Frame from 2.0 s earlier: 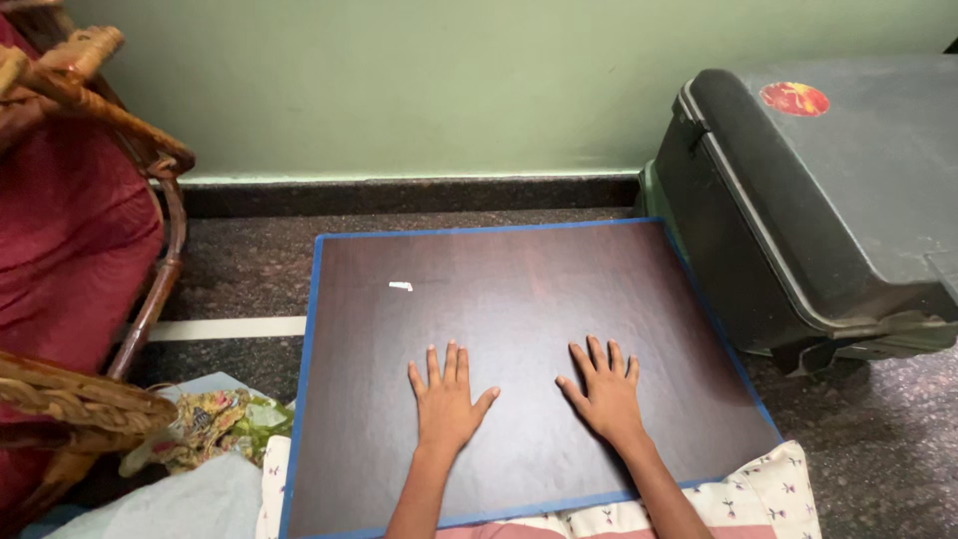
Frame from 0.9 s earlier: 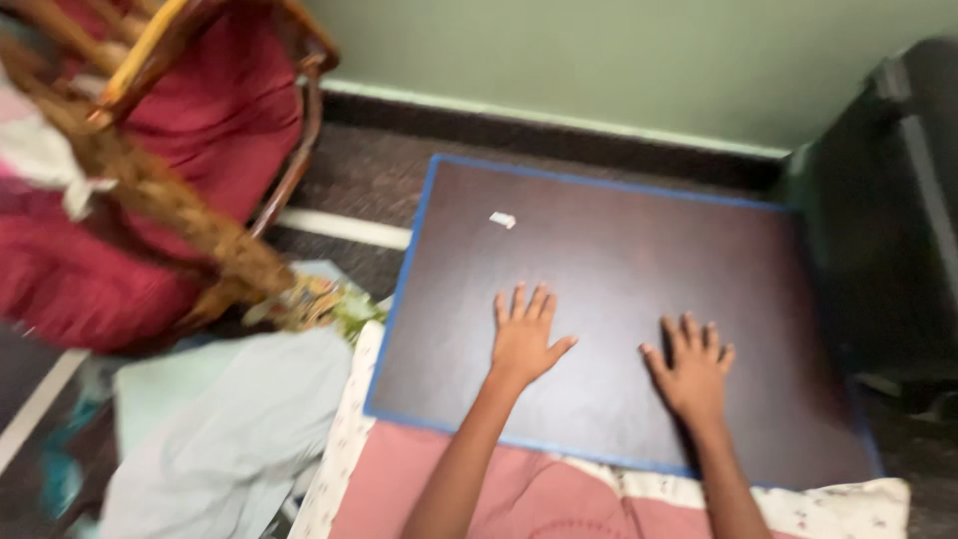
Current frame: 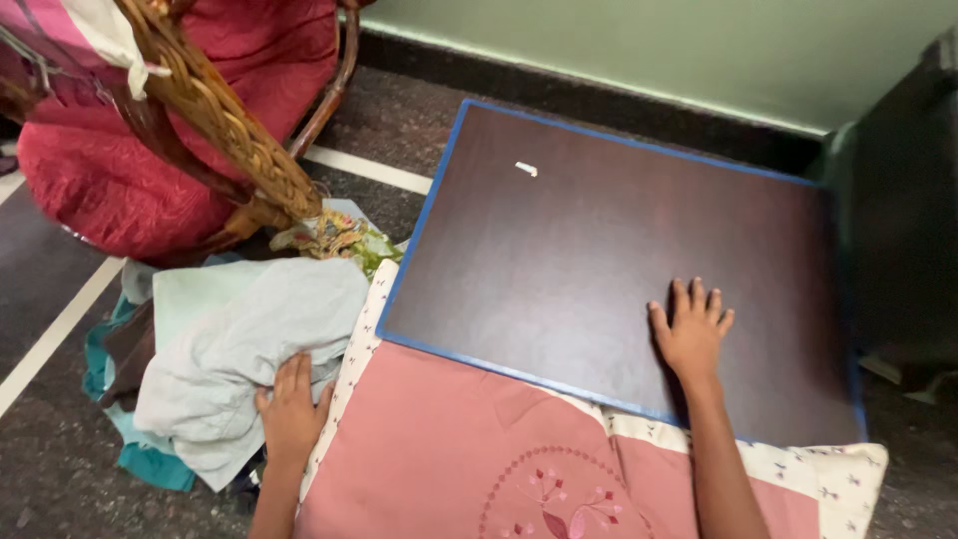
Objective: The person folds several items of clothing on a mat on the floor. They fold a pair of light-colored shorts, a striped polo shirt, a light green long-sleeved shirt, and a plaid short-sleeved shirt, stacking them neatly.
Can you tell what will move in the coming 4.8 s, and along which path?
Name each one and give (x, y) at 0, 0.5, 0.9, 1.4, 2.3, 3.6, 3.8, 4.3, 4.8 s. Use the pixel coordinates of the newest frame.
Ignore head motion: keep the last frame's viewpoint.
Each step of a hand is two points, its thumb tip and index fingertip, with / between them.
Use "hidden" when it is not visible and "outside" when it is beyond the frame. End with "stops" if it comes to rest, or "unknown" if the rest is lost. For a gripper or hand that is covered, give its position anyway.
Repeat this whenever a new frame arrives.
light gray shorts: (244, 359) (266, 371) (477, 415) (749, 464) (595, 267) (595, 312) (599, 293) (592, 300) (602, 290)
left hand: (325, 384)/(308, 355) (259, 338)/(244, 324) (437, 395)/(476, 307) (426, 410)/(524, 352) (508, 242)/(484, 204) (571, 341)/(559, 289) (568, 331)/(551, 284) (491, 301)/(469, 269) (532, 292)/(508, 249)
right hand: (654, 307)/(680, 283) (530, 378)/(539, 316) (557, 364)/(547, 320) outside/(948, 473) (665, 293)/(689, 264) (566, 249)/(562, 219) (530, 205)/(533, 177) (700, 305)/(743, 272) (727, 319)/(742, 253)

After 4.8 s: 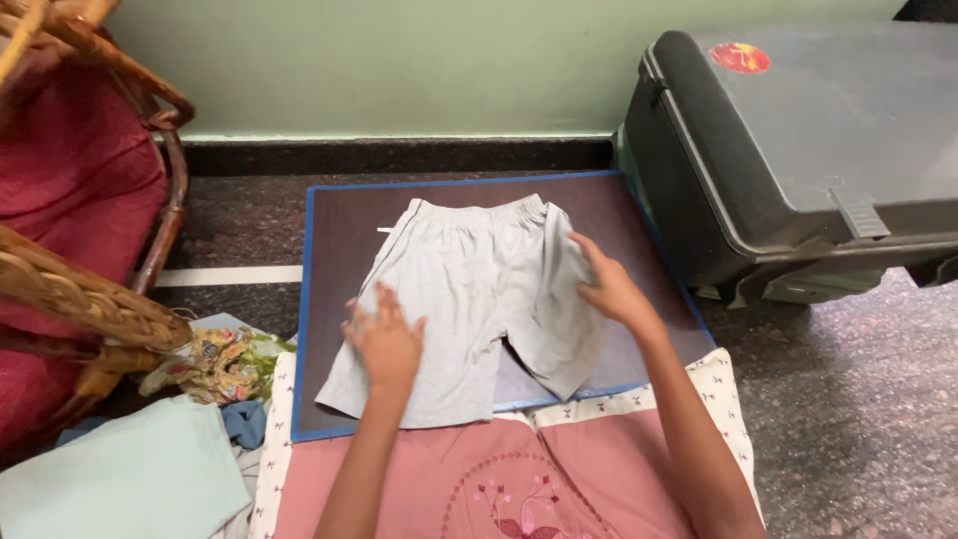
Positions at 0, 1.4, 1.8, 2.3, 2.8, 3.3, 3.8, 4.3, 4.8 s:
light gray shorts: (479, 299) (414, 305) (409, 304) (412, 326) (416, 326) (509, 324) (494, 322) (499, 306) (508, 304)
left hand: (421, 322)/(386, 291) (352, 375)/(320, 326) (324, 397)/(302, 377) (431, 386)/(411, 342) (431, 392)/(412, 344) (410, 297)/(414, 288) (487, 327)/(479, 305) (486, 362)/(469, 320) (438, 373)/(444, 354)
right hand: (581, 290)/(572, 234) (439, 421)/(415, 398) (426, 427)/(418, 411) (434, 228)/(443, 196) (457, 236)/(464, 220) (626, 372)/(633, 359) (601, 308)/(608, 300) (619, 289)/(633, 269) (578, 360)/(550, 334)

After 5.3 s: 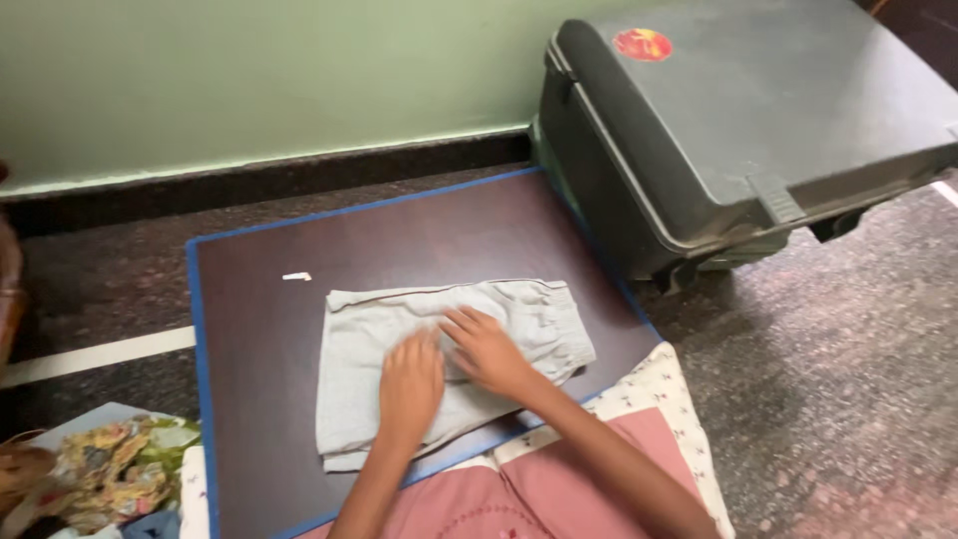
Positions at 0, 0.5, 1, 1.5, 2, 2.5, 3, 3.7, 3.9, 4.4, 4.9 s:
light gray shorts: (446, 359) (449, 354) (444, 347) (452, 347) (454, 350) (448, 366) (433, 375) (348, 364) (349, 366) (346, 367) (341, 371)
left hand: (436, 360)/(430, 334) (394, 325)/(366, 303) (419, 309)/(396, 280) (447, 326)/(420, 292) (420, 312)/(387, 283) (355, 381)/(322, 350) (378, 400)/(374, 364) (316, 346)/(297, 329) (316, 361)/(289, 348) (341, 359)/(335, 332) (351, 369)/(329, 333)
right hand: (456, 357)/(443, 324) (529, 291)/(542, 268) (468, 390)/(466, 339) (534, 440)/(519, 393) (539, 306)/(567, 275) (562, 361)/(601, 322) (542, 333)/(576, 266) (389, 356)/(392, 314) (384, 387)/(388, 347) (346, 450)/(353, 396) (334, 325)/(329, 291)

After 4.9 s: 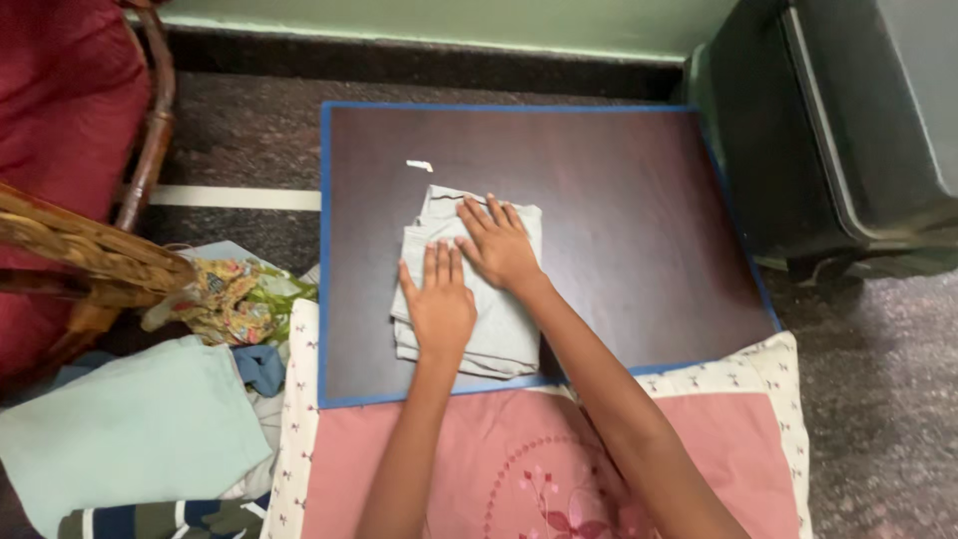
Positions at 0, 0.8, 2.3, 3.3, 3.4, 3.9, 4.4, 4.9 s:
light gray shorts: (472, 284) (411, 216) (415, 204) stops
olive and navy striped polo shirt: (165, 521) hidden (152, 528) outside hidden (796, 310) (587, 234) (556, 270)
left hand: (464, 287)/(452, 246) (379, 277)/(329, 264) (256, 477)/(240, 429) unknown
right hand: (459, 239)/(461, 204) (436, 234)/(438, 201) (515, 306)/(509, 275) (499, 365)/(497, 326) (575, 351)/(565, 330) (949, 96)/outside (697, 322)/(680, 280) (717, 334)/(699, 300)

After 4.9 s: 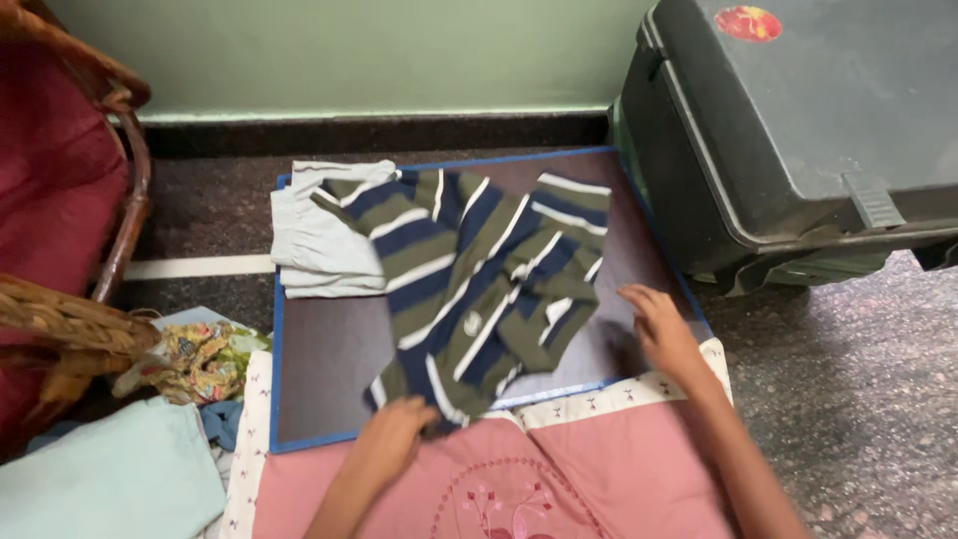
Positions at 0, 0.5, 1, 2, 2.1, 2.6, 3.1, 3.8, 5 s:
olive and navy striped polo shirt: (472, 281) (478, 305) (449, 334) (524, 291) (522, 280) (525, 298) (528, 319) (522, 350) (522, 341)
left hand: (415, 430)/(428, 419) (383, 452)/(408, 412) (337, 431)/(318, 406) (366, 224)/(332, 194) (390, 281)/(369, 253) (414, 378)/(402, 389) (375, 430)/(367, 396) (604, 305)/(601, 278) (568, 244)/(546, 213)
right hand: (639, 327)/(618, 297) (616, 347)/(585, 311) (612, 392)/(607, 360) (639, 203)/(637, 194) (613, 284)/(618, 271) (621, 365)/(618, 326) (673, 384)/(656, 354) (677, 270)/(676, 275) (599, 279)/(622, 246)

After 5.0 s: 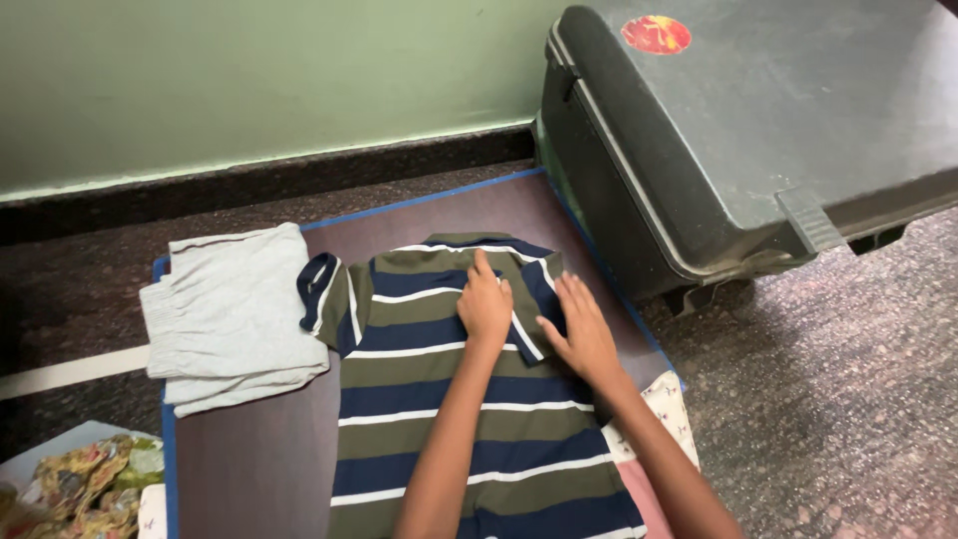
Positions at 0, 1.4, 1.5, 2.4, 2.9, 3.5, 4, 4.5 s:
olive and navy striped polo shirt: (467, 401) (480, 411) (481, 412) (453, 410) (453, 428) (449, 420) (454, 426) (459, 417)
left hand: (504, 282)/(476, 251) (436, 341)/(438, 327) (436, 352)/(442, 338) (369, 339)/(353, 330) (360, 383)/(353, 367) (340, 354)/(310, 335) (350, 347)/(344, 347) (352, 332)/(360, 338)
right hand: (541, 321)/(561, 282) (514, 306)/(537, 271) (513, 305)/(537, 272) (413, 303)/(440, 280) (445, 277)/(459, 275) (358, 278)/(374, 249) (425, 323)/(422, 319) (430, 319)/(472, 278)

